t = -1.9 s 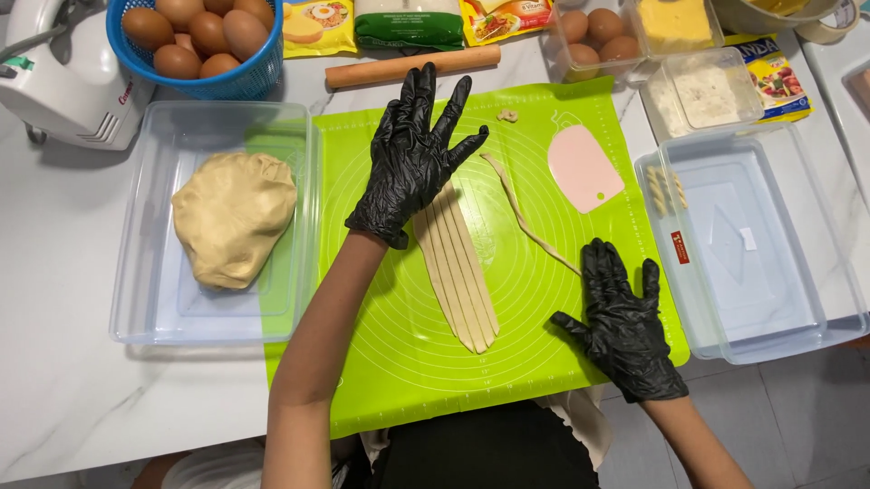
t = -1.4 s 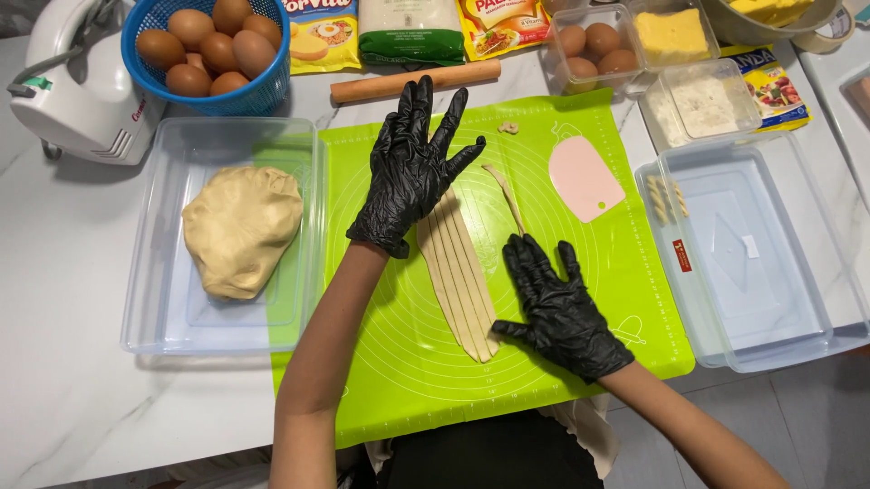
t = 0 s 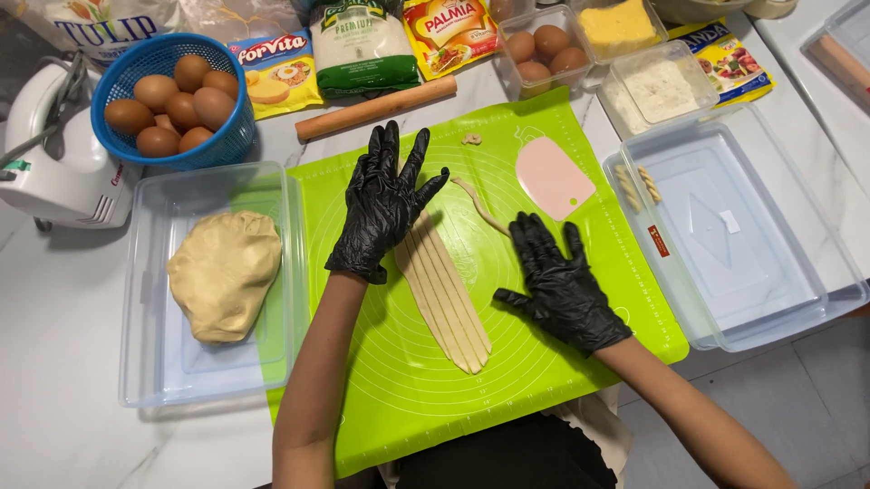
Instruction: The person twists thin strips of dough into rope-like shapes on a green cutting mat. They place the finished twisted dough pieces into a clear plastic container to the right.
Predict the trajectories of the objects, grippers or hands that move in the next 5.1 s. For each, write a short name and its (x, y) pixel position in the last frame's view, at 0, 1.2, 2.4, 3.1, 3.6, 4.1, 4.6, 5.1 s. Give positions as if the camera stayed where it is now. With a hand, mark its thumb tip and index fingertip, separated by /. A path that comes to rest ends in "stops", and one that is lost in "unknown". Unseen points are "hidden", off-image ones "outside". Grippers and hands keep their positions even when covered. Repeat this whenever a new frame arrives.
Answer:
thin dough strip: (500, 228) hidden hidden hidden hidden (527, 258) (541, 265) (512, 237)
left hand: (445, 179)/(426, 129) (430, 170)/(410, 119) (422, 166)/(403, 114) (423, 166)/(408, 117) (424, 166)/(408, 118) (455, 193)/(464, 159) (503, 170)/(504, 169) (419, 142)/(434, 143)
right hand: (491, 307)/(505, 233) (447, 254)/(457, 187) (438, 232)/(443, 169) (423, 244)/(425, 182) (442, 217)/(442, 165) (536, 239)/(550, 186) (554, 281)/(565, 226) (543, 285)/(542, 229)

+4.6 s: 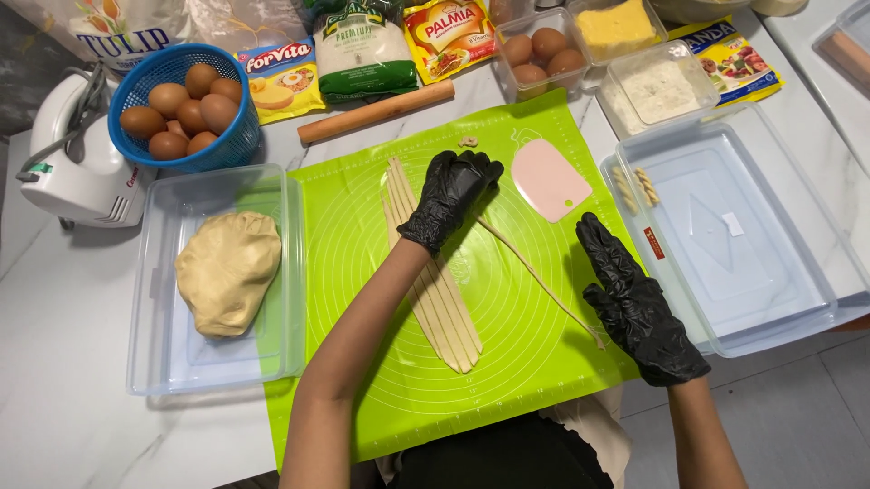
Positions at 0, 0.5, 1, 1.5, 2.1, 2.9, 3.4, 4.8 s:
thin dough strip: (530, 269) (498, 240) (494, 237) (517, 251) (526, 258) (541, 271) (537, 274) (501, 239)
left hand: (494, 174)/(498, 173) (412, 147)/(428, 148) (445, 181)/(453, 149) (505, 211)/(508, 174) (518, 227)/(514, 183) (477, 183)/(500, 159) (485, 200)/(512, 182) (434, 185)/(457, 171)
right hand: (541, 285)/(553, 229) (531, 289)/(531, 233) (494, 315)/(502, 242) (524, 297)/(540, 234) (553, 309)/(574, 249) (582, 335)/(609, 270) (573, 362)/(592, 296) (513, 321)/(519, 260)

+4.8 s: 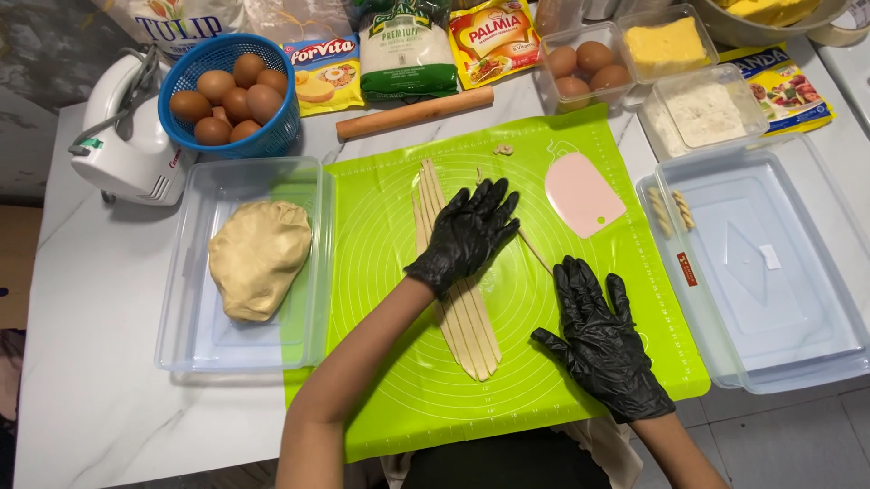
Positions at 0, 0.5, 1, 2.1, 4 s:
left hand: (468, 190)/(492, 178) (451, 188)/(476, 174) (442, 174)/(469, 159) (420, 160)/(446, 141) (536, 223)/(543, 188)
right hand: (537, 335)/(550, 274) (539, 330)/(551, 272) (541, 332)/(553, 272) (544, 329)/(555, 271) (604, 332)/(634, 271)

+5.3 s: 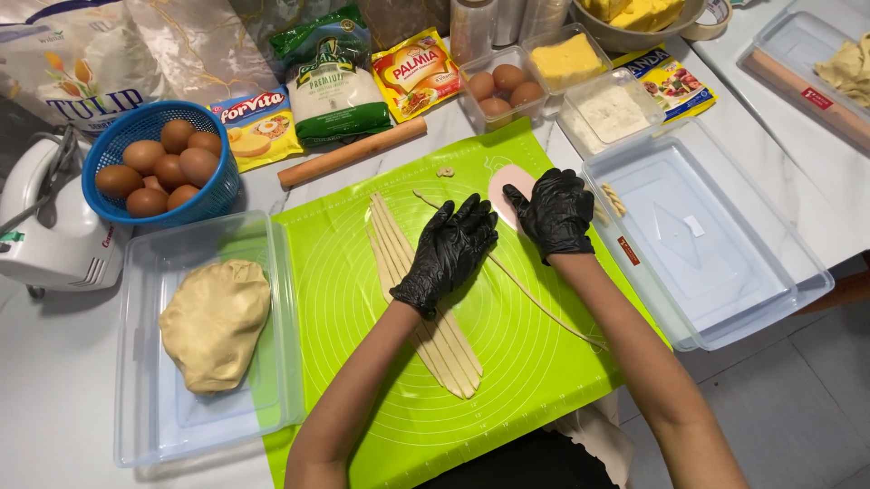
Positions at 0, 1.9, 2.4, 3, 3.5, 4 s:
thin dough strip: (507, 273) (507, 273) (507, 273) (507, 273) (507, 273) (464, 230)
thin dough strip: hidden (552, 312) (552, 312) (558, 320) (537, 217) (520, 218)
pink dough scraper: (518, 196) (531, 166) stops
left hand: (450, 206)/(476, 196) (392, 170)/(420, 150) (408, 173)/(441, 167) (495, 226)/(494, 237) (509, 169)/(498, 149) (466, 160)/(462, 145)
right hand: (522, 188)/(563, 165) (531, 174)/(561, 143) (534, 197)/(541, 168) (610, 347)/(612, 336) (580, 267)/(586, 260) (584, 270)/(590, 251)

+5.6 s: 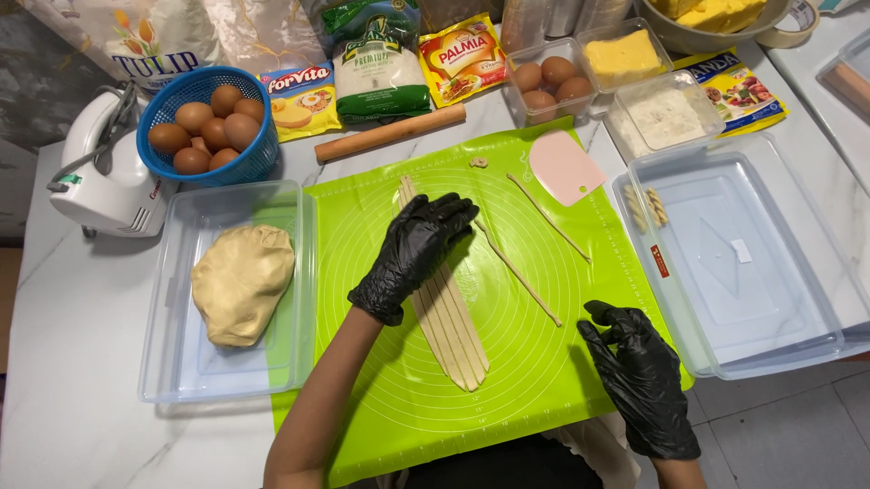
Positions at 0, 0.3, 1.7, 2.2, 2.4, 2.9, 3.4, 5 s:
left hand: (462, 233)/(477, 210) (501, 259)/(502, 218) (482, 261)/(496, 231) (478, 259)/(495, 234) (453, 238)/(486, 224) (476, 267)/(474, 229) (511, 251)/(518, 214) (488, 209)/(516, 189)
right hand: (584, 330)/(593, 305) (591, 337)/(599, 310) (518, 316)/(533, 266) (506, 337)/(532, 271) (503, 353)/(526, 285) (518, 366)/(536, 298) (477, 391)/(491, 317) (500, 422)/(490, 362)

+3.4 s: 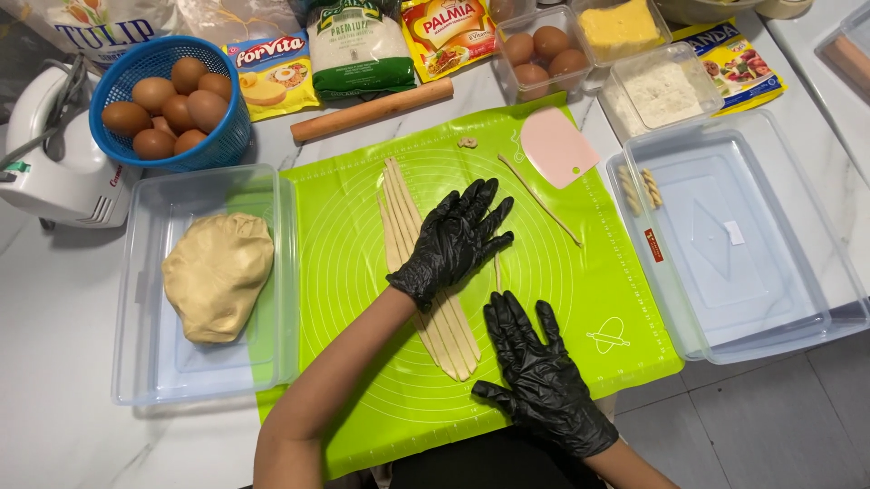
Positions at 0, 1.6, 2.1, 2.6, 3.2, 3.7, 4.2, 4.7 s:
thin dough strip: (498, 269) (503, 274) (506, 270) (506, 264) (504, 259) (502, 255) (500, 254) (495, 251)
left hand: (504, 237)/(510, 199) (480, 195)/(509, 173) (484, 214)/(502, 190) (517, 223)/(528, 191) (471, 215)/(495, 192) (506, 216)/(529, 191) (525, 183)/(531, 187) (530, 198)/(538, 174)
right hand: (471, 385)/(484, 310) (495, 415)/(484, 356) (502, 410)/(491, 353) (495, 396)/(480, 340) (546, 359)/(526, 329) (491, 350)/(482, 316) (479, 335)/(474, 315) (462, 322)/(471, 305)

